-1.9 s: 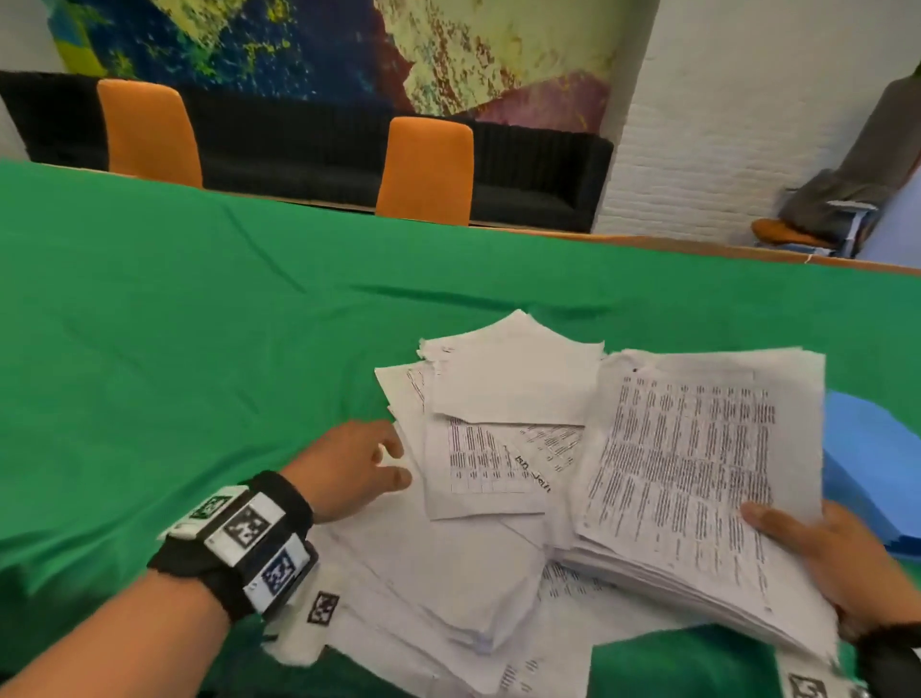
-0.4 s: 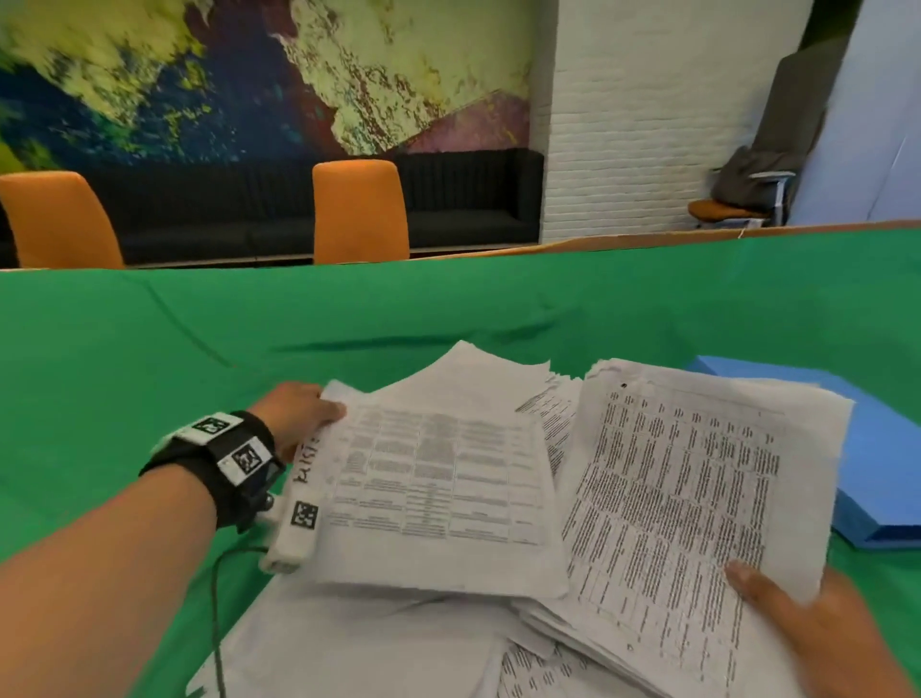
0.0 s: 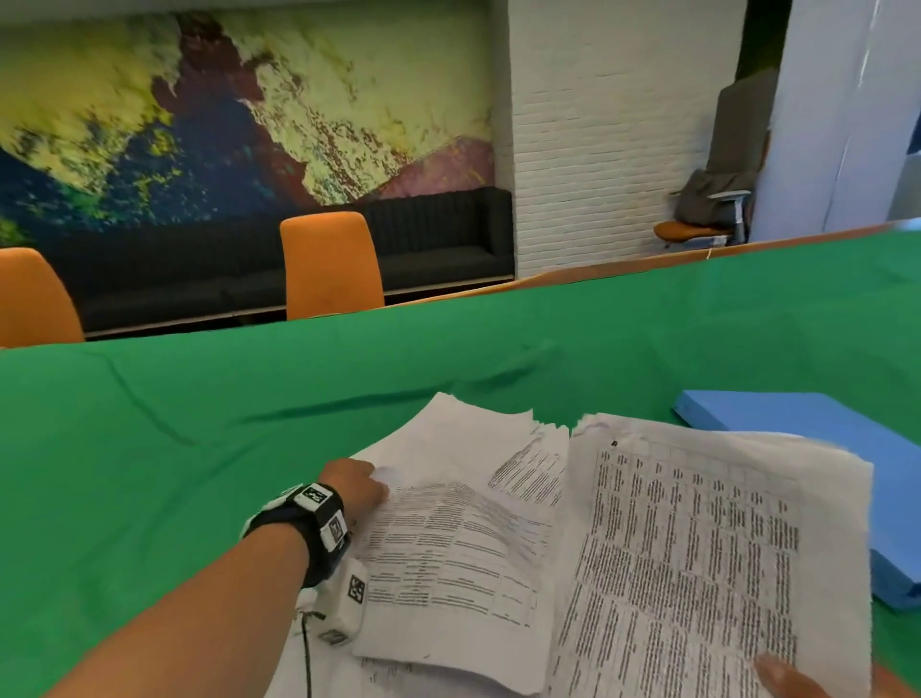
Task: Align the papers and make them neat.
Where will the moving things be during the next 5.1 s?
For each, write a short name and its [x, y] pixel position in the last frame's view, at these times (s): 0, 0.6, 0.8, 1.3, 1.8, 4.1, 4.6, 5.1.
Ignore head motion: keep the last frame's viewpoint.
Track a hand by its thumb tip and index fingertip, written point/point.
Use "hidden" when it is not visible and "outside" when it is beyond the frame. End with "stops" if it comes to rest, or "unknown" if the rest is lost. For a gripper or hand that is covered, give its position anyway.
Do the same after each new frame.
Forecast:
thick stack of printed papers: [690, 611] [674, 609] [668, 609] [675, 560] [561, 561] hidden outside [363, 551]
printed sheet marked 'Task list': [391, 572] [367, 548] [358, 540] outside outside outside [130, 693] [68, 551]

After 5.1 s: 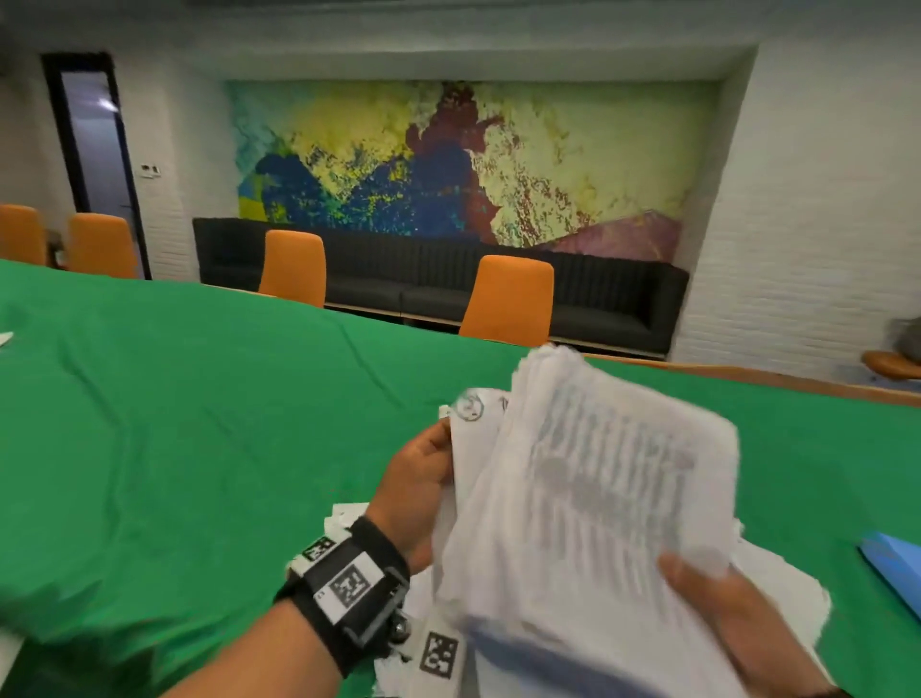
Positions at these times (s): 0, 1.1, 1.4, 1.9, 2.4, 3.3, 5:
thick stack of printed papers: [597, 518] [659, 476] [613, 510] [574, 570] [571, 568] [673, 654] [643, 604]
left hand: [484, 449]/[497, 425] [517, 429]/[495, 367] [503, 470]/[500, 446] [501, 549]/[501, 503] [500, 535]/[466, 490] [367, 513]/[369, 509] [469, 462]/[488, 424]
right hand: [674, 524]/[669, 524] [710, 531]/[692, 490] [667, 565]/[678, 513] [669, 616]/[656, 540] [614, 608]/[617, 562] [729, 673]/[722, 663] [721, 588]/[702, 571]

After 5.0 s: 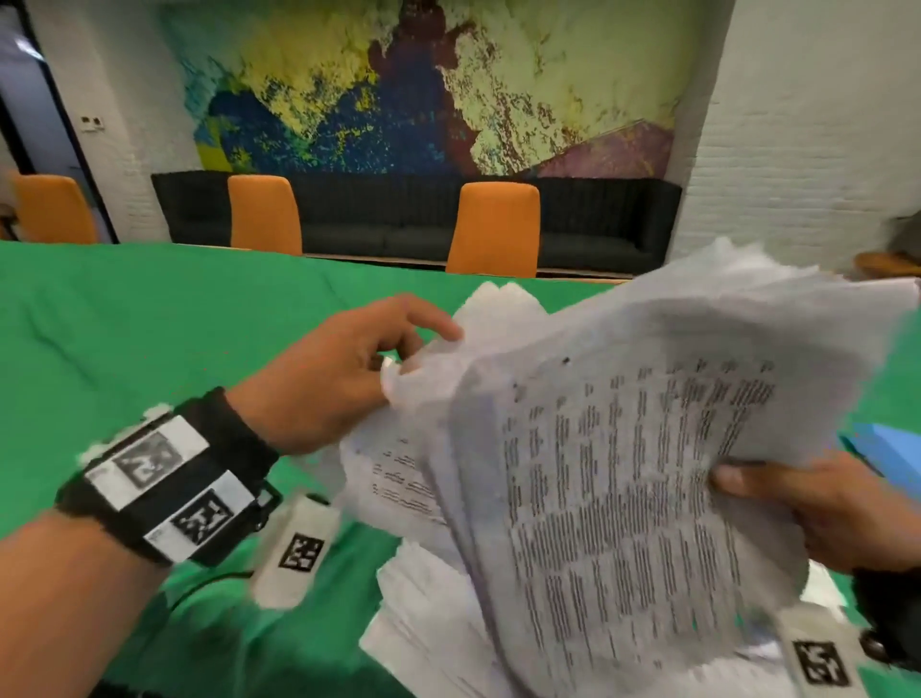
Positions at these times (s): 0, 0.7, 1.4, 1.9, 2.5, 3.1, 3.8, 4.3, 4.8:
thick stack of printed papers: [633, 504] [611, 401] [549, 450] [527, 463] [544, 479] [798, 532] [796, 551] [704, 521] [569, 476]
printed table sheets with handwritten label: hidden hidden hidden hidden hidden [593, 471] [611, 465] [464, 511] [454, 502]
left hand: [444, 380]/[461, 338] [501, 404]/[482, 358] [496, 440]/[438, 387] [465, 488]/[441, 433] [464, 512]/[468, 463] [488, 519]/[477, 495] [549, 434]/[526, 408] [387, 436]/[396, 439] [496, 389]/[489, 403]
right hand: [712, 479]/[693, 466] [673, 427]/[656, 400] [621, 471]/[616, 434] [590, 504]/[586, 487] [598, 535]/[590, 508] [865, 585]/[850, 565] [850, 610]/[856, 611] unknown

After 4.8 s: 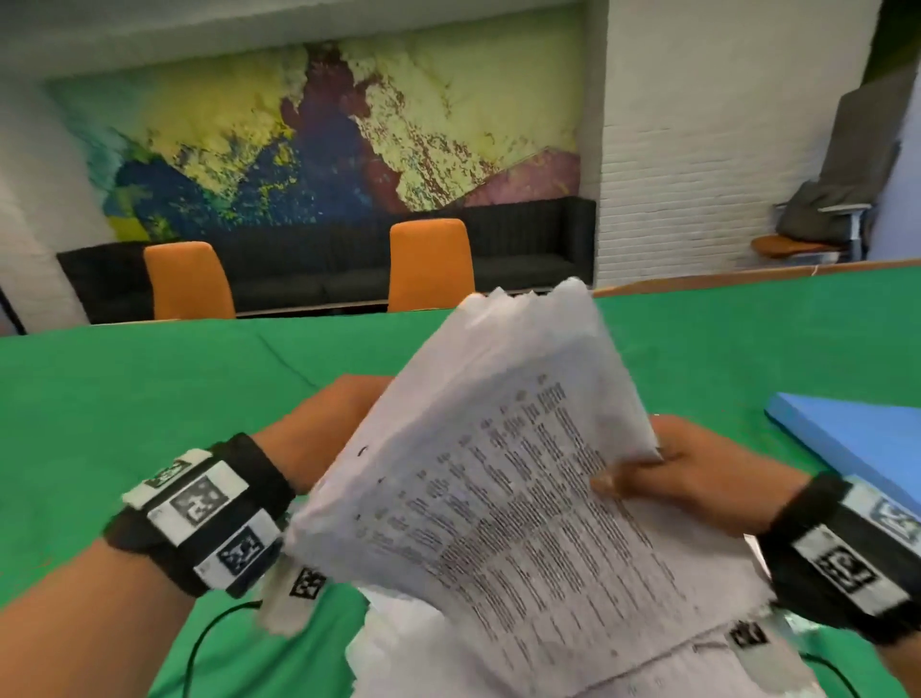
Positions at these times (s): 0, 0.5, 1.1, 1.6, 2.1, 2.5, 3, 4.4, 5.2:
thick stack of printed papers: [511, 511] [596, 400] [528, 504] [521, 508] [520, 545] [474, 473] [695, 433] hidden hidden
printed table sheets with handwritten label: [414, 555] [399, 548] [378, 517] hidden hidden hidden hidden hidden hidden
left hand: [431, 436]/[424, 453] [339, 514]/[360, 500] [378, 489]/[402, 492] [400, 460]/[422, 440] [455, 555]/[458, 514] [456, 482]/[451, 465] [462, 521]/[448, 495] unknown
right hand: [586, 478]/[568, 464] [641, 428]/[618, 431] [580, 540]/[557, 507] [574, 549]/[554, 498] [582, 534]/[571, 493] [526, 521]/[536, 469] [740, 465]/[744, 446] unknown

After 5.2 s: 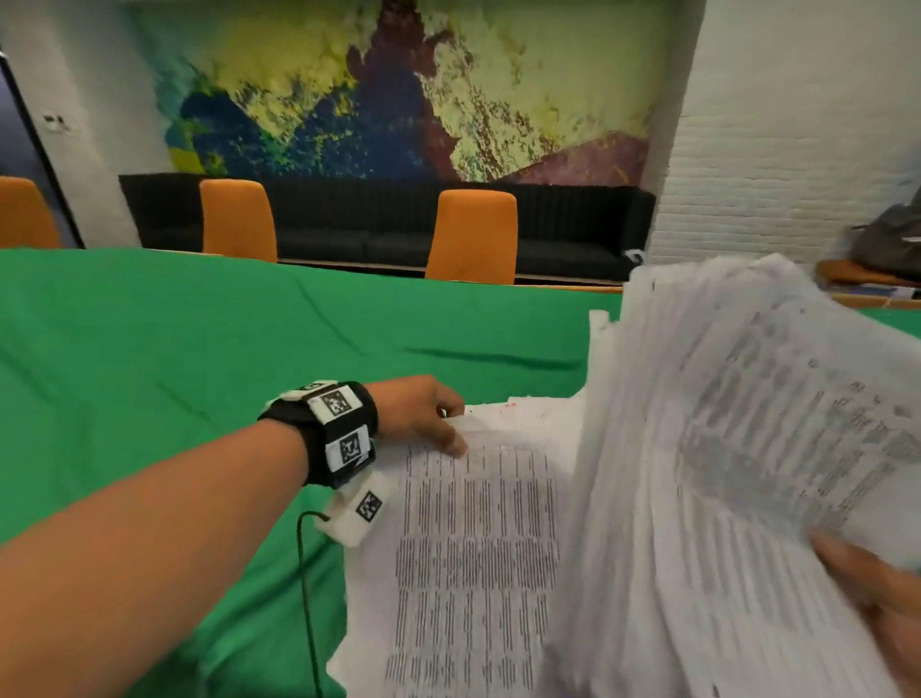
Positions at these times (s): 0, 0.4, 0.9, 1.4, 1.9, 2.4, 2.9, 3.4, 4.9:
thick stack of printed papers: hidden [583, 505] [570, 442] [530, 488] [520, 514] [843, 576] [858, 586] [860, 592] [588, 501]
printed sheet marked 'Admin': [643, 460] [643, 460] [643, 460] [643, 460] [643, 460] [643, 460] [624, 442] [569, 391] [534, 330]

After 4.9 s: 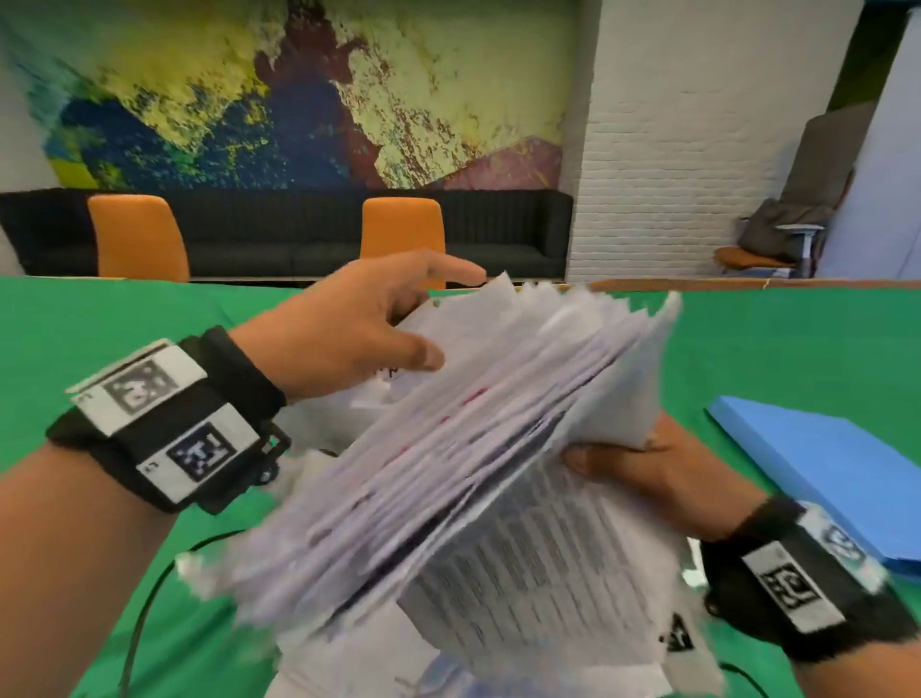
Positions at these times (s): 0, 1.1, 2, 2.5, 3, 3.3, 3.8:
thick stack of printed papers: [497, 496] [481, 477] [424, 485] [577, 510] [700, 530] [701, 530] [709, 520]
printed sheet marked 'Admin': [432, 338] hidden hidden [427, 479] [455, 461] stops
left hand: [448, 355]/[486, 279] [410, 443]/[388, 379] [378, 492]/[356, 464] [335, 573]/[338, 537] [414, 499]/[420, 493] [515, 496]/[494, 492] [516, 508]/[509, 496]
right hand: [561, 470]/[553, 433] [550, 466]/[540, 439] [493, 524]/[488, 508] unknown

